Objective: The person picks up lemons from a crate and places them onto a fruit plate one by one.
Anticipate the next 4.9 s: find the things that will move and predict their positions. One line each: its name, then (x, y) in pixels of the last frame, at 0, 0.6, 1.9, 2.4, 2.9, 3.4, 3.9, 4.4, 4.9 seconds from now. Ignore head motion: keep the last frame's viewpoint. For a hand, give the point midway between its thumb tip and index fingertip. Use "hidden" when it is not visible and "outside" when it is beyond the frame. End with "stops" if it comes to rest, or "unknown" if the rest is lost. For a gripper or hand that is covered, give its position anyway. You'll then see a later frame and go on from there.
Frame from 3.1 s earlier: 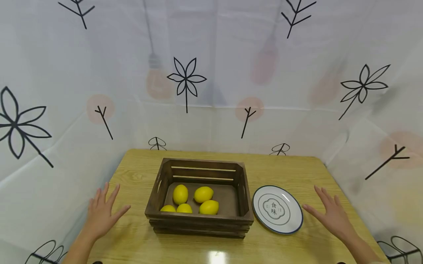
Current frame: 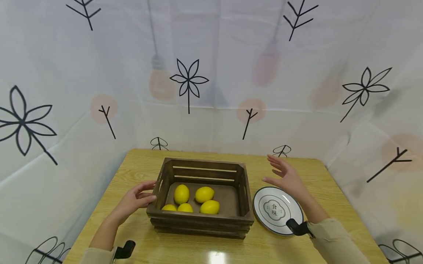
right hand: (272, 167) (260, 164) (231, 155) (221, 155) (211, 160) (205, 170) (203, 180) (204, 188) (206, 196)

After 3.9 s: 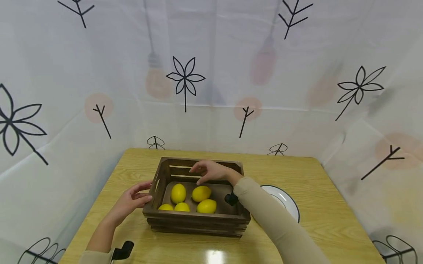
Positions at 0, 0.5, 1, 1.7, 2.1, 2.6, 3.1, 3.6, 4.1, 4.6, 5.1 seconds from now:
yellow lemon: (201, 194) (201, 194) (199, 194) (194, 188) (191, 180) (188, 172) (193, 161) (202, 154) (217, 151) (234, 155) (246, 164)
right hand: (200, 178) (201, 187) (203, 195) (196, 189) (193, 179) (191, 170) (198, 159) (207, 151) (223, 147) (241, 152) (253, 162)

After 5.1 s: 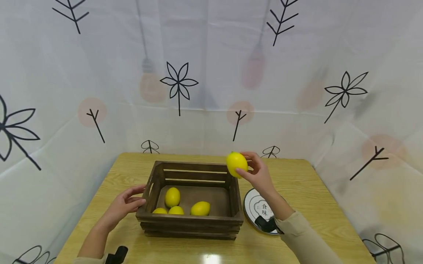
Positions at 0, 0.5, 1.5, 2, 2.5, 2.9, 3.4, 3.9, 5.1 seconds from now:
yellow lemon: (237, 165) (243, 170) (254, 182) (257, 187) (258, 190) stops
right hand: (244, 163) (252, 169) (263, 179) (266, 184) (265, 187) (264, 191) (264, 191) (267, 190) (261, 169)

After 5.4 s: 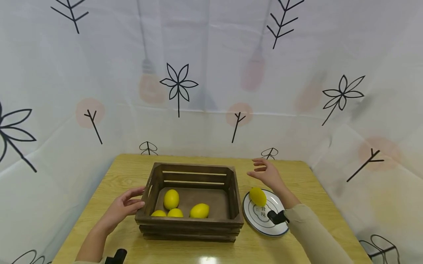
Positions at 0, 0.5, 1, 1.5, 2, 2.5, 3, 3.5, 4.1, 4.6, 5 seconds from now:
yellow lemon: (200, 211) (200, 211) (200, 211) (200, 211) (200, 211) (200, 211) (200, 211) (200, 211) (200, 211) (199, 211) (191, 204)
right hand: (256, 167) (246, 159) (237, 154) (224, 151) (211, 153) (202, 164) (197, 176) (197, 192) (200, 208) (203, 214) (195, 204)

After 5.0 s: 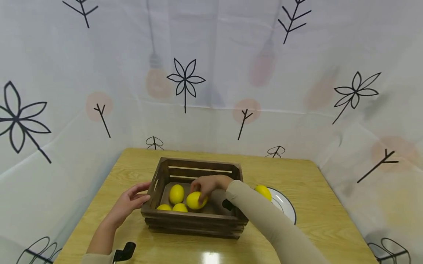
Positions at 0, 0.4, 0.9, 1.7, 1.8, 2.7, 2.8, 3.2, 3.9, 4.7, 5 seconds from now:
yellow lemon: (196, 200) (188, 182) (194, 167) (216, 153) (219, 153) (243, 163) (246, 165) (255, 170) (271, 180) (276, 189) (276, 192)
right hand: (200, 200) (193, 182) (199, 165) (224, 151) (227, 150) (249, 162) (253, 163) (263, 168) (279, 178) (285, 187) (285, 191)

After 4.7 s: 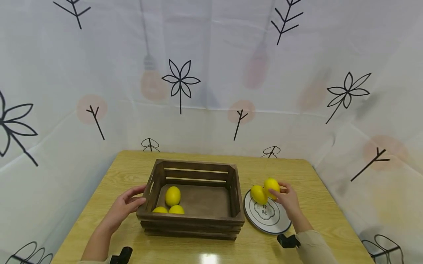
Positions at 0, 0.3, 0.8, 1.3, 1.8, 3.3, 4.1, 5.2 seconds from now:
right hand: (281, 187) (281, 190) (279, 194) (284, 191) (287, 178) (262, 156) (249, 150) (222, 148)

